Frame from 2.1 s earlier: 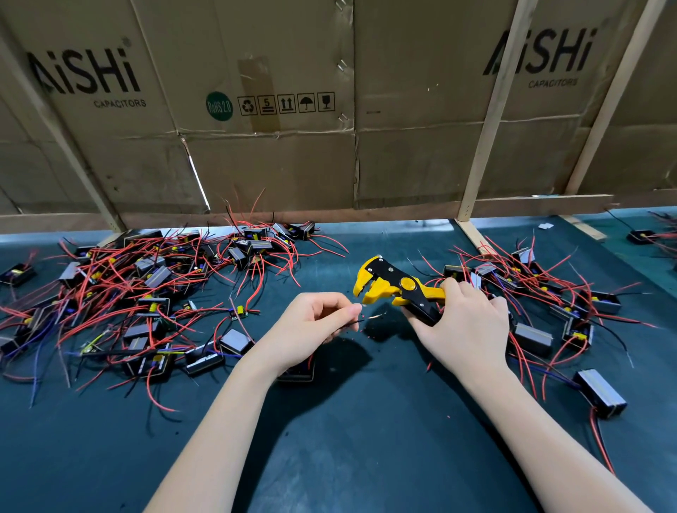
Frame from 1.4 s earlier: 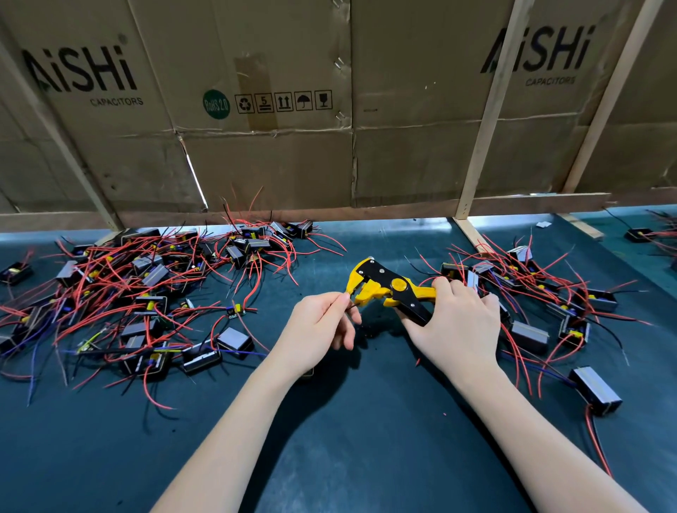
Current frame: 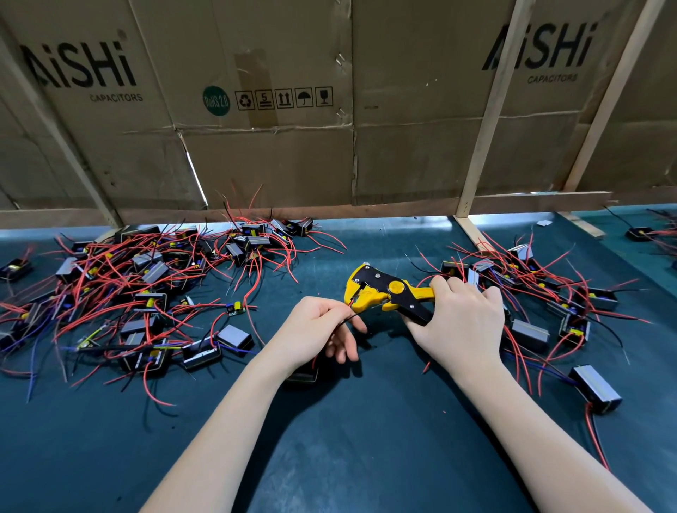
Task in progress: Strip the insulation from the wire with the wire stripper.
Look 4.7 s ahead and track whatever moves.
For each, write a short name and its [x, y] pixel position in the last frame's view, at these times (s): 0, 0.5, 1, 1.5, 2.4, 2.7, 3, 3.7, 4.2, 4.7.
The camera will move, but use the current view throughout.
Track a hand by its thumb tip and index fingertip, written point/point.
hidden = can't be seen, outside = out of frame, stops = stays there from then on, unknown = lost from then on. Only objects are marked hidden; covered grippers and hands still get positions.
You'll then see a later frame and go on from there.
yellow and black wire stripper: [390, 291] [392, 290] [389, 291] [388, 296] [417, 277] [417, 276] [421, 275] [487, 234] [500, 250] [441, 256]
black module with red, black and blue wires: [304, 372] [305, 373] [304, 373] [302, 375] [282, 369] [281, 365] [276, 363] [429, 282] [447, 304] hidden
silver-topped module with red wires: [234, 337] [234, 337] [234, 337] [234, 337] [234, 337] [234, 337] [234, 337] [234, 337] [256, 317] [275, 300]
left hand: [345, 311]/[361, 334] [345, 310]/[362, 335] [343, 310]/[360, 335] [342, 312]/[358, 338] [338, 306]/[336, 314] [340, 313]/[337, 321] [348, 306]/[335, 317] [363, 311]/[359, 247] [245, 301]/[249, 300] [292, 287]/[292, 292]
right hand: [406, 314]/[441, 306] [408, 311]/[443, 296] [405, 316]/[437, 300] [396, 320]/[432, 314] [415, 298]/[456, 296] [415, 297]/[455, 296] [417, 294]/[453, 294] [471, 249]/[501, 263] [455, 265]/[449, 270] [426, 265]/[427, 289]

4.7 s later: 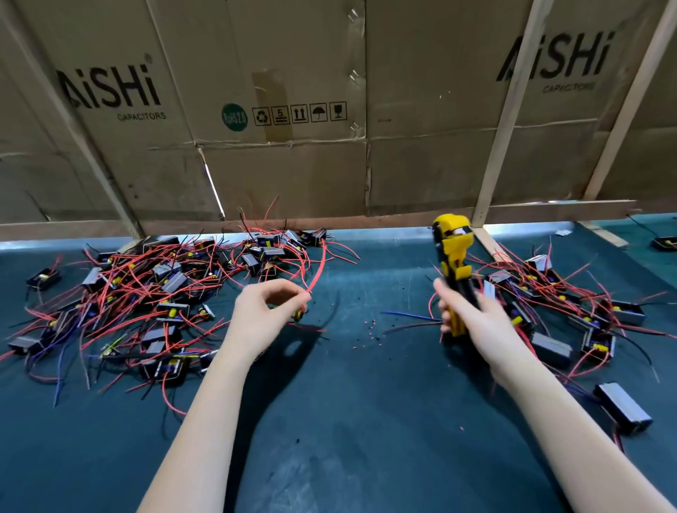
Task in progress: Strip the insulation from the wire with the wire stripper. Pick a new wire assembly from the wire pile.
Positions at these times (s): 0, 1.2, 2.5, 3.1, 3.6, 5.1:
yellow and black wire stripper: [457, 270] [467, 269] [462, 268] [423, 295] [412, 299] [414, 300]
silver-topped module with red wires: [291, 312] [243, 355] stops
black module with red and black wires: hidden [171, 293] hidden [331, 374] [327, 375] [329, 366]
left hand: [308, 299]/[307, 304] [187, 271]/[190, 269] [374, 360]/[377, 343] [367, 327]/[372, 340] [364, 323]/[371, 344] [371, 321]/[371, 344]
right hand: [442, 279]/[442, 302] [455, 291]/[437, 307] [445, 291]/[434, 306] [441, 324]/[472, 300] [426, 321]/[459, 300] [424, 330]/[467, 334]

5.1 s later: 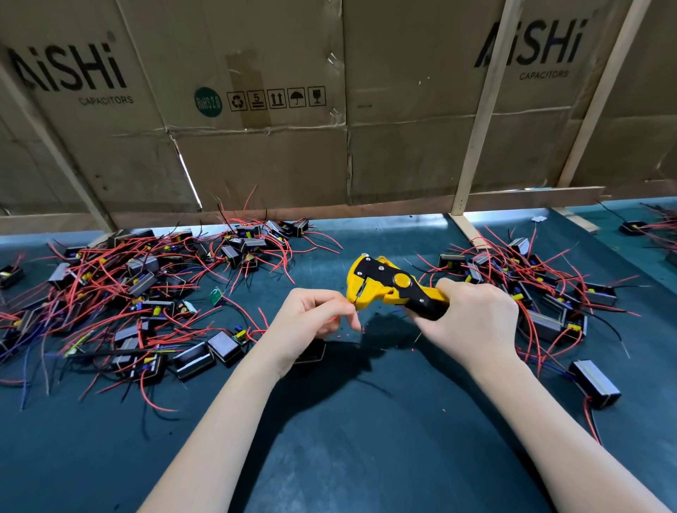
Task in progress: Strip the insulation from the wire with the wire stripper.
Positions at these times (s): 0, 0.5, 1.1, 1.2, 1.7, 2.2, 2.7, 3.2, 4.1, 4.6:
yellow and black wire stripper: [396, 285] [426, 265] [426, 272] [423, 273] [394, 284] [392, 287] [392, 287] [389, 289] [446, 252] [494, 240]
black module with red and black wires: [311, 352] [307, 353] [311, 357] [311, 358] [311, 358] [309, 357] [308, 357] [306, 356] [323, 330] [452, 257]
left hand: [352, 307]/[353, 330] [360, 337]/[354, 329] [370, 340]/[366, 337] [368, 321]/[365, 323] [356, 305]/[366, 317] [355, 308]/[361, 324] [356, 310]/[361, 327] [357, 312]/[359, 328] [342, 290]/[352, 290] [268, 276]/[280, 268]
right hand: [406, 314]/[447, 316] [422, 285]/[459, 291] [422, 288]/[460, 285] [422, 292]/[461, 286] [407, 311]/[441, 289] [404, 308]/[437, 295] [403, 300]/[436, 293] [401, 315]/[440, 316] [440, 270]/[477, 273] [469, 255]/[497, 262]

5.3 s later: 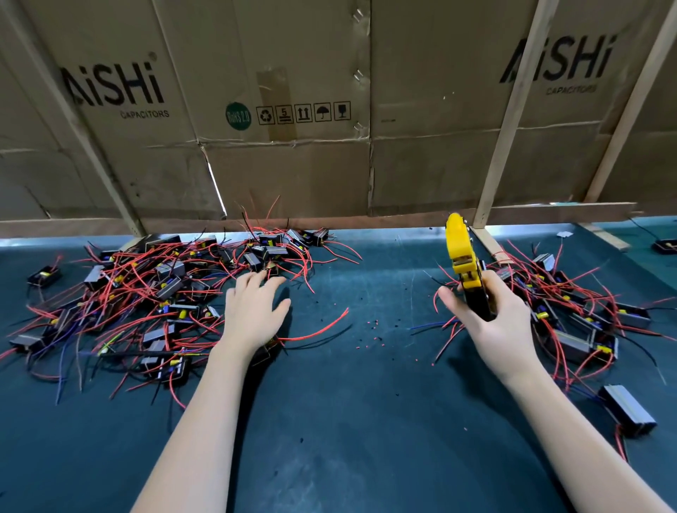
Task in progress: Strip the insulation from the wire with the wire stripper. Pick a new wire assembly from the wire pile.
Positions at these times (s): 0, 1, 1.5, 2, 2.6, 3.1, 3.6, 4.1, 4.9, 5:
yellow and black wire stripper: [468, 267] [473, 258] [464, 263] [468, 260] [442, 283] [421, 296] [420, 294] [420, 296] stops
black module with red and black wires: hidden [337, 291] [352, 342] [354, 336] [351, 336] [345, 351] [338, 366] [338, 368] [331, 365] [330, 363]
left hand: [284, 298]/[280, 277] [339, 289]/[338, 286] [351, 338]/[310, 354] [385, 302]/[382, 265] [372, 316]/[376, 327] [371, 321]/[373, 333] [373, 316]/[383, 332] [375, 316]/[383, 337] [373, 317]/[377, 339] [372, 319]/[375, 341]
right hand: [445, 293]/[458, 299] [451, 280]/[465, 288] [444, 286]/[461, 294] [448, 284]/[467, 290] [449, 311]/[487, 294] [439, 326]/[469, 300] [443, 313]/[469, 301] [443, 314]/[469, 306] [419, 327]/[465, 333] [420, 318]/[466, 331]

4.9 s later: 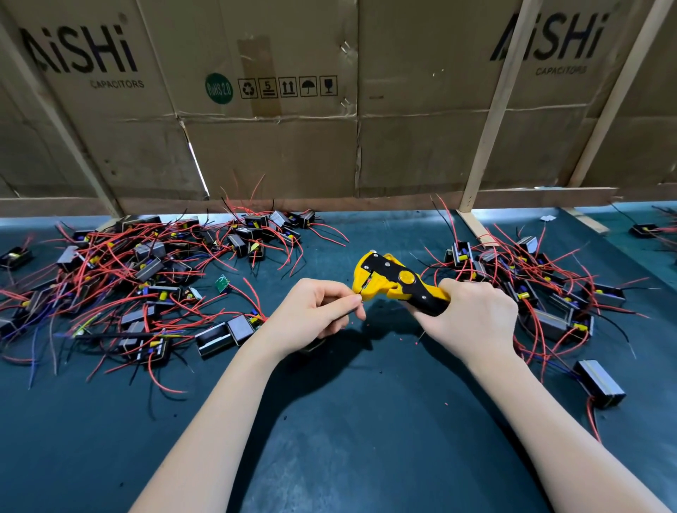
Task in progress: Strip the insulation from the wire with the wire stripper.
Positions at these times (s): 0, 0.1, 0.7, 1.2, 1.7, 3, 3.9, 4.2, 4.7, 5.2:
yellow and black wire stripper: [400, 281] [401, 278] [429, 264] [429, 267] [430, 264] [430, 266] [416, 274] [407, 282] stops
black module with red and black wires: [313, 343] [313, 341] [299, 351] [300, 351] [277, 368] [310, 352] [308, 346] [312, 348] stops
left hand: [357, 296]/[360, 318] [356, 297]/[358, 319] [341, 300]/[342, 314] [355, 283]/[352, 313] [321, 371]/[338, 365] [324, 272]/[333, 228] [353, 299]/[360, 304] [354, 299]/[361, 305] [355, 298]/[360, 307] [355, 301]/[362, 313]
right hand: [402, 306]/[447, 312] [404, 297]/[448, 310] [421, 281]/[453, 292] [421, 284]/[450, 291] [423, 281]/[455, 292] [422, 283]/[452, 291] [422, 298]/[460, 284] [419, 309]/[451, 291] stops

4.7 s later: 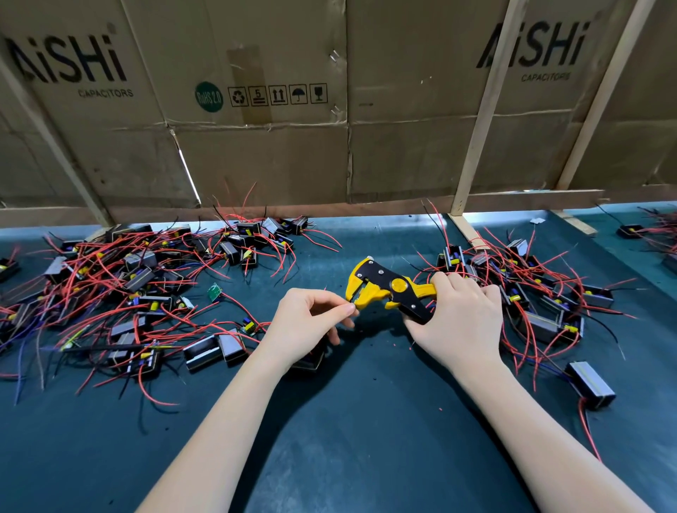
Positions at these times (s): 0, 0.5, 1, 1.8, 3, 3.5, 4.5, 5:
yellow and black wire stripper: [394, 289] [395, 290] [393, 290] [392, 289] [438, 269] [440, 263] [539, 238] [418, 267]
black module with red and black wires: [310, 359] [309, 361] [309, 359] [309, 359] [294, 366] [291, 364] hidden hidden
left hand: [349, 307]/[354, 315] [349, 309]/[357, 321] [349, 309]/[355, 321] [348, 311]/[356, 326] [352, 322]/[352, 345] [340, 306]/[334, 328] [452, 198]/[416, 165] [142, 288]/[122, 279]
right hand: [410, 316]/[439, 299] [412, 313]/[442, 296] [411, 308]/[441, 297] [410, 311]/[439, 298] [430, 284]/[463, 296] [433, 280]/[466, 289] [514, 252]/[540, 267] [413, 284]/[438, 266]

